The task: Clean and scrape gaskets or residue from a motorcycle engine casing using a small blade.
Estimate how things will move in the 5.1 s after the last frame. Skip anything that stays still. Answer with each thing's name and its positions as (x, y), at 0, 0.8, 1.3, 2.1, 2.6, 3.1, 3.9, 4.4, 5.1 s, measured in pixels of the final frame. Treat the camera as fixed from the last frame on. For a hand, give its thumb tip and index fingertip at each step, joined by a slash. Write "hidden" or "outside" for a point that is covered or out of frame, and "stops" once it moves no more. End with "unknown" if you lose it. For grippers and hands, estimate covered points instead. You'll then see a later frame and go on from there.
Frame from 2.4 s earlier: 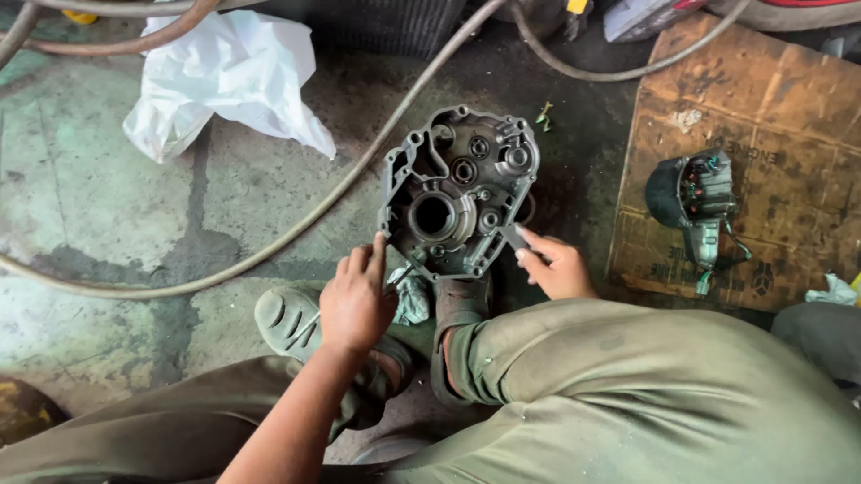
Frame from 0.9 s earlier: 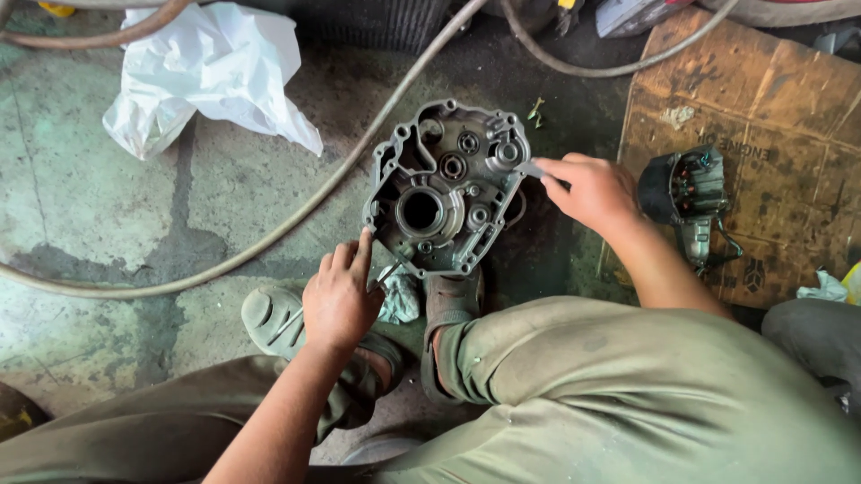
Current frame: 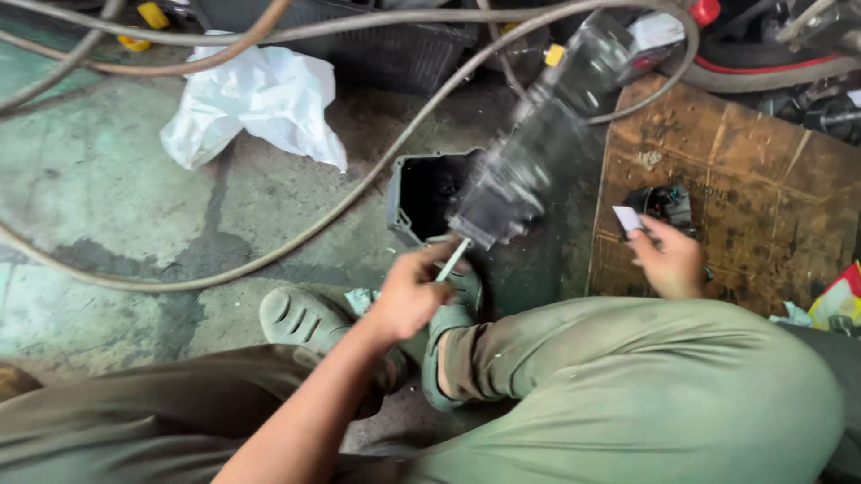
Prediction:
grey metal engine crankcase half: (531, 148) (434, 188) (455, 198) (447, 195) (443, 190) stops
small flat scraper blade: (628, 221) (675, 173) (542, 195) (518, 214) (496, 213) (491, 228) (498, 224) (508, 206) (507, 207)
left hand: (447, 294)/(465, 240) (413, 289)/(429, 264) (432, 302)/(427, 295) (429, 297)/(422, 300) (426, 296)/(420, 297) stops
right hand: (634, 234)/(639, 216) (688, 195)/(686, 161) (549, 209)/(545, 186) (522, 227)/(523, 211) (505, 224)/(505, 208) (498, 240)/(496, 223) (505, 235)/(503, 222) (515, 219)/(516, 205) (518, 217)/(514, 204)

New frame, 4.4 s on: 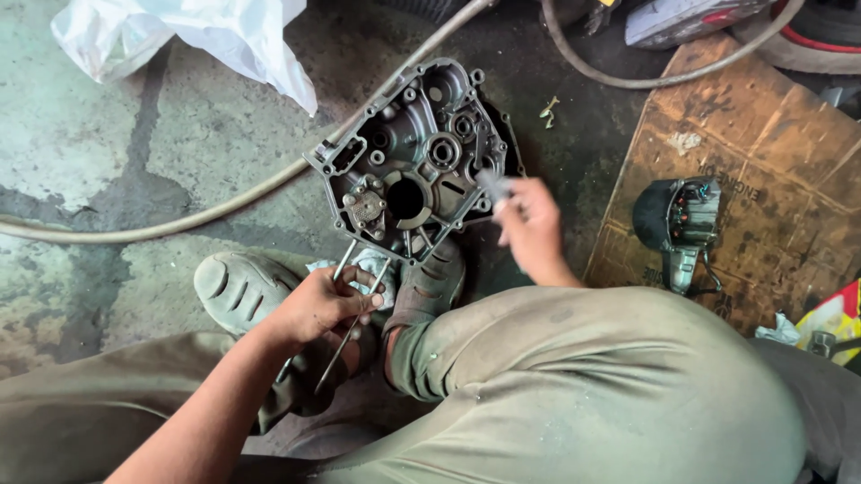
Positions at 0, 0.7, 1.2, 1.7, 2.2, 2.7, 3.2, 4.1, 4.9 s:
grey metal engine crankcase half: (409, 163) (410, 164) (412, 163) (415, 164) (413, 163) (415, 158) (412, 150) (418, 139) (411, 122)
small flat scraper blade: (494, 187) (492, 186) (510, 156) (507, 170) (501, 169) (464, 198) (459, 215) (448, 226) (451, 206)
left hand: (379, 304)/(377, 297) (376, 302)/(373, 297) (379, 302)/(376, 298) (376, 299)/(372, 299) (377, 296)/(372, 296) (383, 297)/(382, 296) (396, 292)/(394, 285) (421, 280)/(419, 277) (437, 259)/(434, 259)
right hand: (499, 205)/(502, 187) (503, 200)/(500, 183) (523, 170)/(518, 152) (519, 184)/(514, 167) (520, 184)/(515, 164) (481, 214)/(479, 191) (466, 231)/(461, 204) (456, 242)/(455, 214) (458, 224)/(456, 195)

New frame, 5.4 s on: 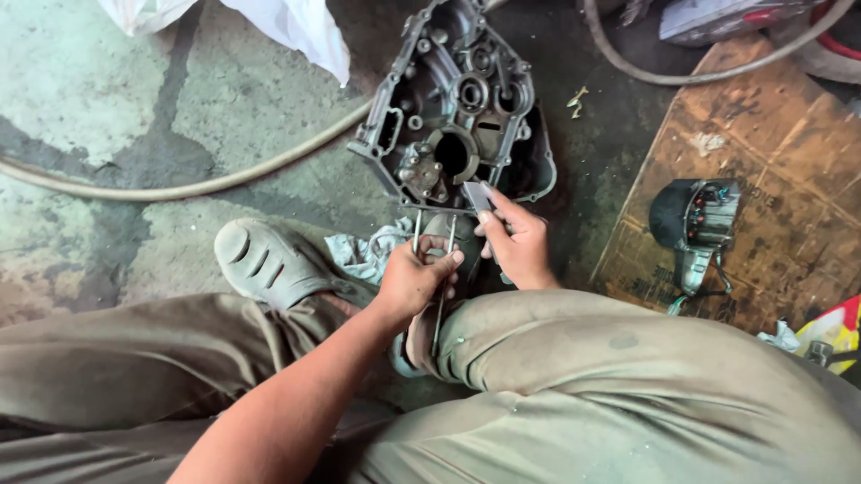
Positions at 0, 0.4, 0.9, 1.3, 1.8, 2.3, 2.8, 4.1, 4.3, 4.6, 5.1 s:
grey metal engine crankcase half: (448, 109) (450, 108) (452, 107) (452, 107) (451, 105) (455, 103) (441, 96) (439, 104) (437, 110) (431, 106) (441, 107)
small flat scraper blade: (478, 198) (484, 194) (480, 199) (491, 190) (490, 194) (478, 202) (686, 180) (467, 217) (479, 218) (449, 229) (452, 228)
left hand: (461, 256)/(456, 254) (462, 254)/(456, 252) (463, 255)/(458, 254) (463, 256)/(458, 254) (464, 255)/(458, 253) (466, 254)/(462, 252) (466, 254)/(461, 253) (467, 275)/(469, 268) (464, 293)/(471, 273) (449, 290)/(459, 275) (454, 286)/(457, 277)
right hand: (483, 216)/(484, 187) (488, 211)/(489, 182) (485, 216)/(486, 186) (491, 210)/(494, 180) (494, 213)/(496, 184) (484, 221)/(486, 190) (706, 205)/(705, 170) (469, 240)/(484, 207) (469, 239)/(484, 210) (447, 249)/(459, 215) (456, 249)/(470, 218)

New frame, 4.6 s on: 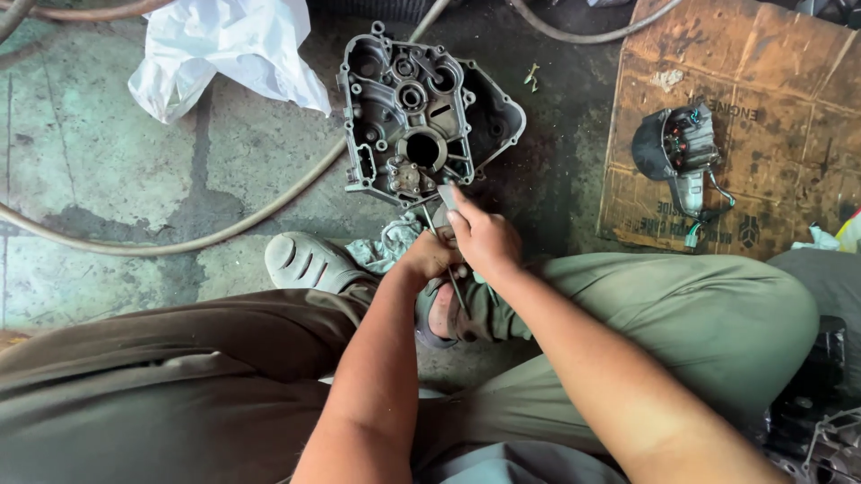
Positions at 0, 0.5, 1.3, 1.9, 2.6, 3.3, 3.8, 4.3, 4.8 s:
grey metal engine crankcase half: (408, 116) (415, 112) (419, 106) (420, 106) (420, 104) (426, 103) (427, 103) (426, 100) (422, 96)
small flat scraper blade: (448, 198) (451, 199) (474, 190) (469, 191) (472, 189) (460, 195) (461, 197) (461, 192) (485, 177)
left hand: (468, 260)/(473, 246) (471, 254)/(471, 246) (478, 254)/(477, 242) (476, 253)/(476, 242) (478, 251)/(476, 239) stops
right hand: (451, 213)/(453, 185) (460, 213)/(463, 188) (471, 203)/(476, 179) (470, 208)/(476, 187) (475, 205)/(481, 183) (469, 207)/(474, 186) (468, 208)/(472, 190) (464, 210)/(468, 187) (481, 190)/(490, 168)

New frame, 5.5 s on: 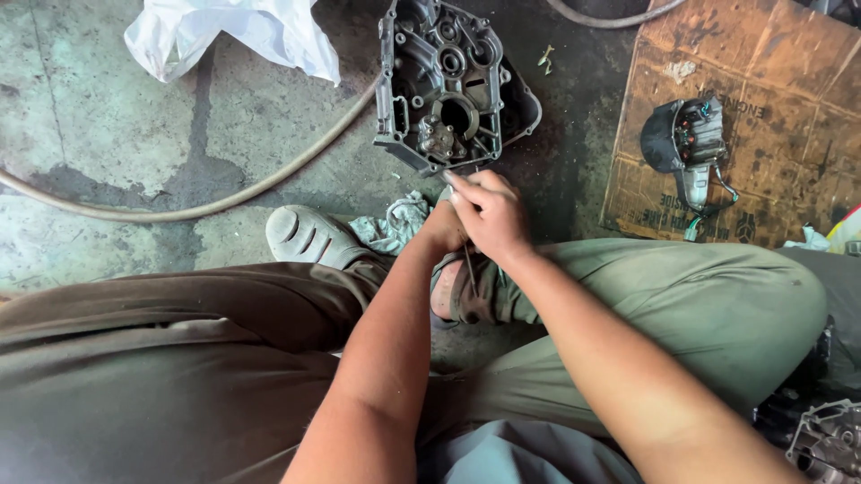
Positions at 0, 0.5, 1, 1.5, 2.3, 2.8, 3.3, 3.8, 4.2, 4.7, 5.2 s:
small flat scraper blade: (448, 186) (466, 173) (471, 170) (483, 166) (477, 169) (478, 165) stops
right hand: (459, 194)/(451, 173) (465, 193)/(464, 168) (474, 189)/(473, 166) (481, 184)/(482, 162) (477, 188)/(477, 165) (478, 183)/(479, 160) (480, 183)/(483, 159) (477, 185)/(477, 162) (483, 181)/(487, 158) stops

